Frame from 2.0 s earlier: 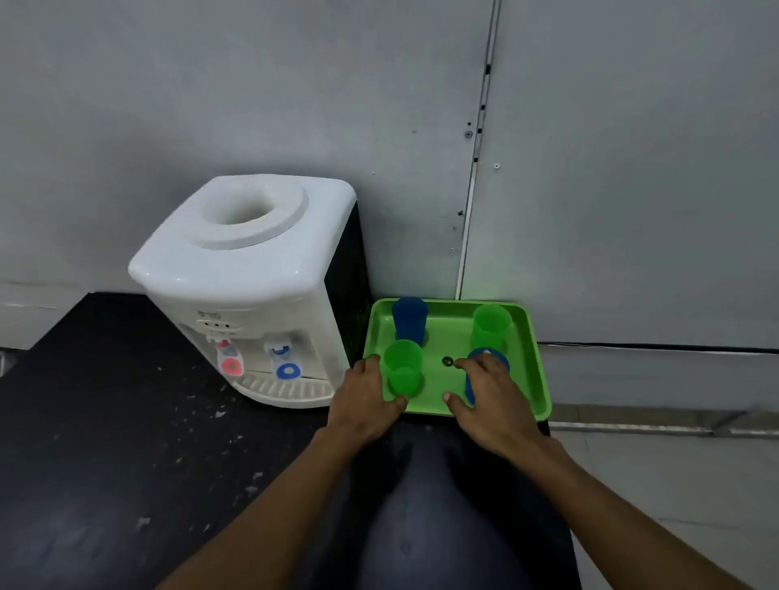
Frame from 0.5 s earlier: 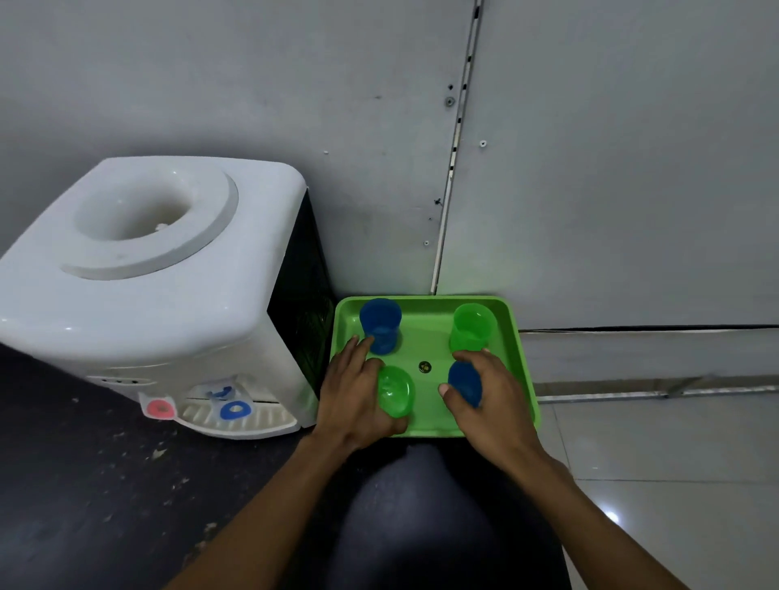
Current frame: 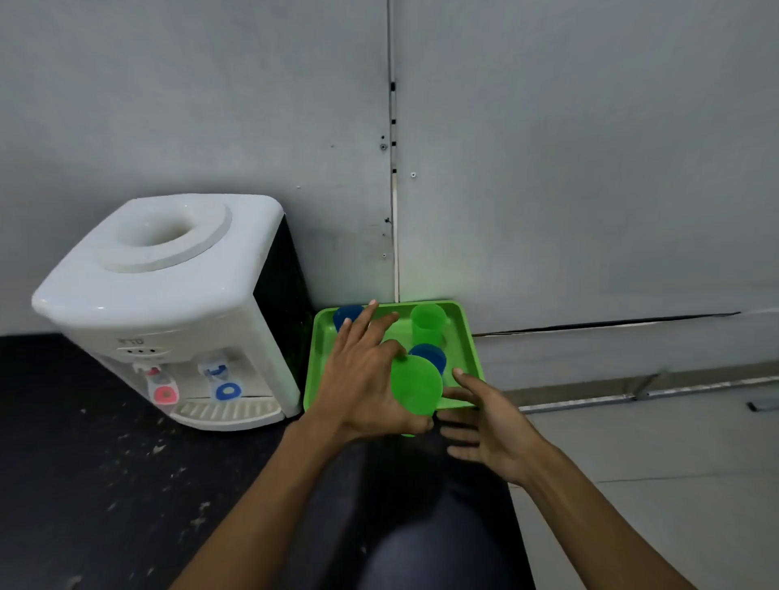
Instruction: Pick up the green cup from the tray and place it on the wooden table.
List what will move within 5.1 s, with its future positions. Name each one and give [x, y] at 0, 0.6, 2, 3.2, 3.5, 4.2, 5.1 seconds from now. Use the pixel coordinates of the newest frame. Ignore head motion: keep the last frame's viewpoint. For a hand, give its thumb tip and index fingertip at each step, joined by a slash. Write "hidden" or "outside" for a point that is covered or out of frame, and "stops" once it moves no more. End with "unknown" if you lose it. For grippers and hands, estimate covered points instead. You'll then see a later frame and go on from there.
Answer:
green plastic cup: [414, 388] [563, 520] hidden hidden hidden hidden hidden
left hand: [429, 422]/[405, 357] [578, 578]/[563, 448] unknown
right hand: [452, 372]/[435, 394] [602, 509]/[540, 510] unknown

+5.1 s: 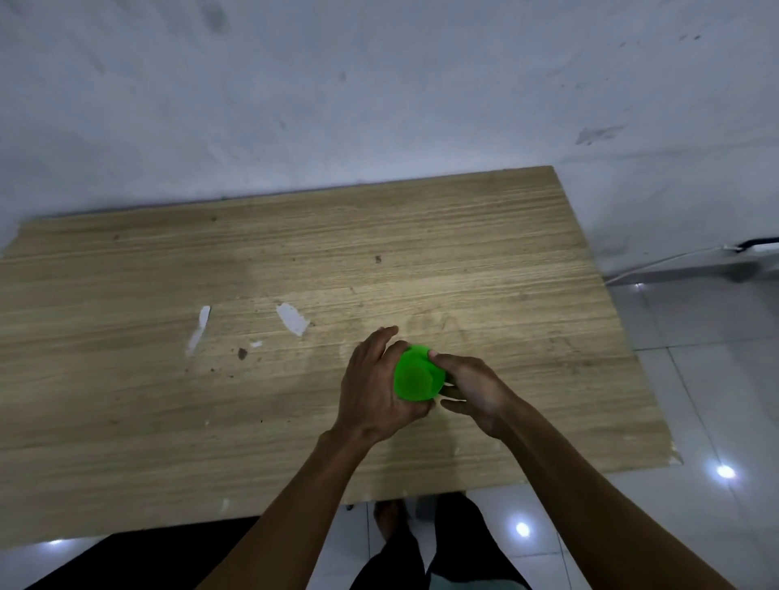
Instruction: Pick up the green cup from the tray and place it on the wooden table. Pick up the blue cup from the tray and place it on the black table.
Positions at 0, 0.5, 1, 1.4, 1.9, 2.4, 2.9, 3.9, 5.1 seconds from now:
left hand: [435, 405]/[409, 345] [436, 405]/[409, 345] [436, 406]/[405, 342] [455, 403]/[398, 317] [667, 400]/[637, 307] outside unknown
right hand: [429, 352]/[419, 361] [435, 354]/[423, 361] [443, 360]/[429, 364] [464, 359]/[457, 355] outside/[758, 373] outside unknown

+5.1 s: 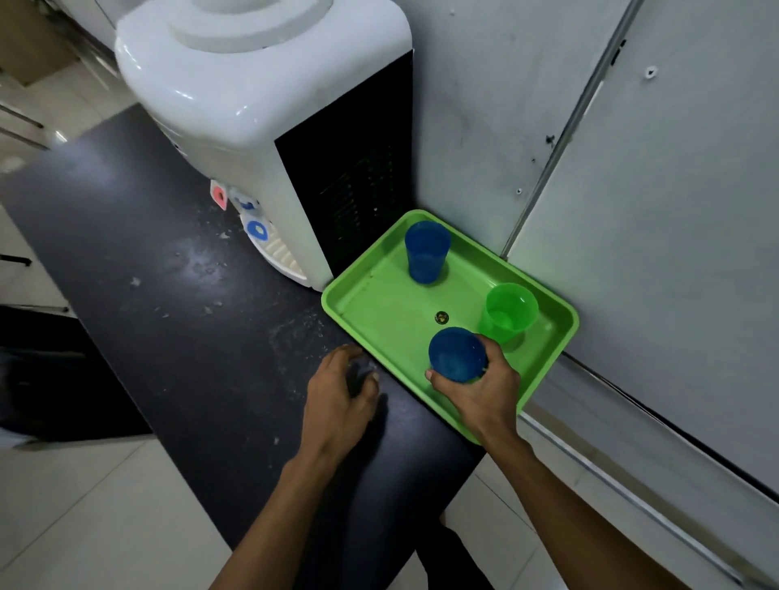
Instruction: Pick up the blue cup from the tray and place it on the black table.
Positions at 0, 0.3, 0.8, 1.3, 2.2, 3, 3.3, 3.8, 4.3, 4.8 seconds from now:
blue plastic cup: [456, 356] [485, 374] outside hidden hidden hidden hidden hidden hidden hidden
left hand: [371, 376]/[364, 351] [401, 382]/[378, 336] [549, 459]/[563, 479] outside unknown
right hand: [425, 373]/[464, 338] [447, 394]/[493, 355] outside unknown

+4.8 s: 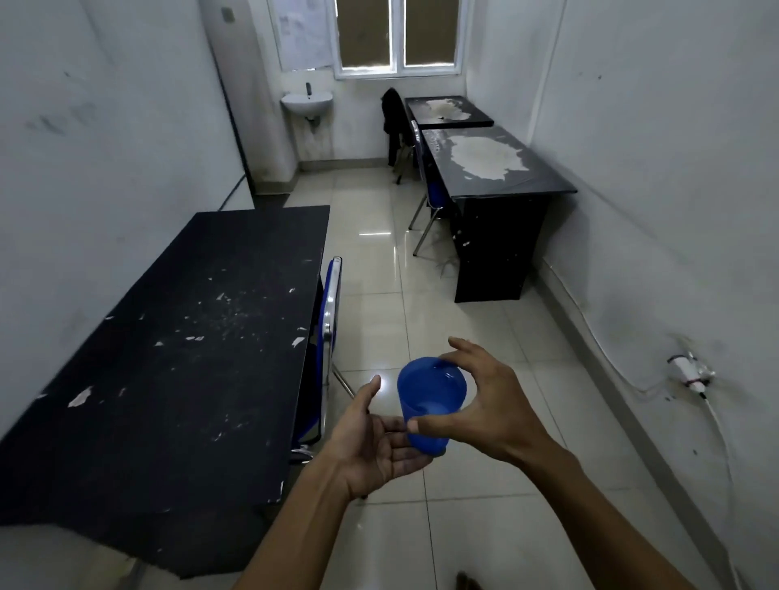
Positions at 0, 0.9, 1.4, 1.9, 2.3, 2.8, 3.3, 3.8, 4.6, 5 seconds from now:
blue plastic cup: [431, 401] [414, 214] [393, 178] [367, 164] [325, 168] [288, 185] [278, 212] [283, 224] stops
left hand: [384, 380]/[424, 428] [387, 217]/[412, 242] [372, 184]/[393, 204] [348, 173]/[370, 186] [303, 182]/[325, 194] [271, 208]/[287, 212] [270, 230]/[278, 235] [292, 246]/[272, 250] [295, 251]/[272, 250] [289, 247]/[268, 251]
right hand: [410, 425]/[431, 356] [407, 220]/[407, 195] [390, 182]/[386, 164] [370, 166]/[356, 154] [329, 169]/[312, 164] [296, 187]/[274, 184] [288, 214]/[265, 210] [291, 228]/[273, 223] [292, 227]/[273, 222] [287, 218]/[264, 219]

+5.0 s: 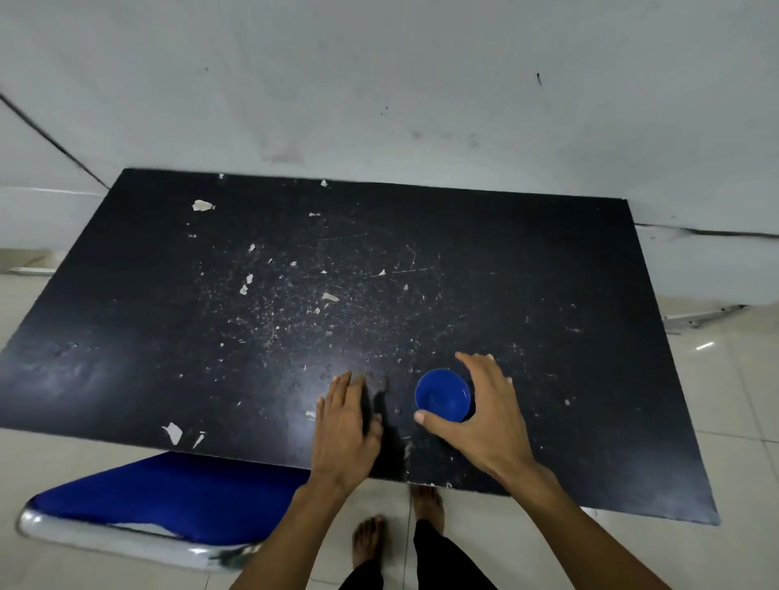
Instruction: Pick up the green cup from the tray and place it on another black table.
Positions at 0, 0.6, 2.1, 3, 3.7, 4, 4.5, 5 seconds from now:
left hand: [375, 413]/[359, 368] [113, 448]/[76, 423] outside outside outside outside outside outside
right hand: [416, 414]/[457, 349] [191, 436]/[216, 331] outside outside outside outside outside outside

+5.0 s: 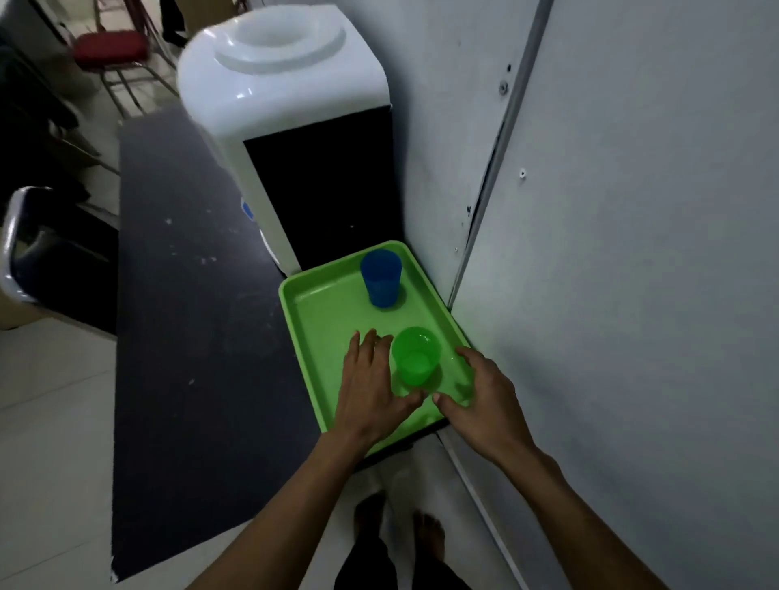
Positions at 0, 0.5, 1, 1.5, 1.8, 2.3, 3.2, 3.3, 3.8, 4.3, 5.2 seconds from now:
green plastic cup: [415, 356] [419, 352] [420, 355] [430, 373] [465, 499] outside hidden hidden hidden hidden hidden
left hand: [425, 388]/[385, 334] [436, 375]/[405, 327] [442, 379]/[410, 331] [440, 426]/[430, 337] [448, 581]/[488, 444] unknown
right hand: [433, 395]/[458, 347] [451, 381]/[466, 349] [464, 371]/[472, 348] [500, 343]/[457, 368] [517, 477]/[459, 464] unknown

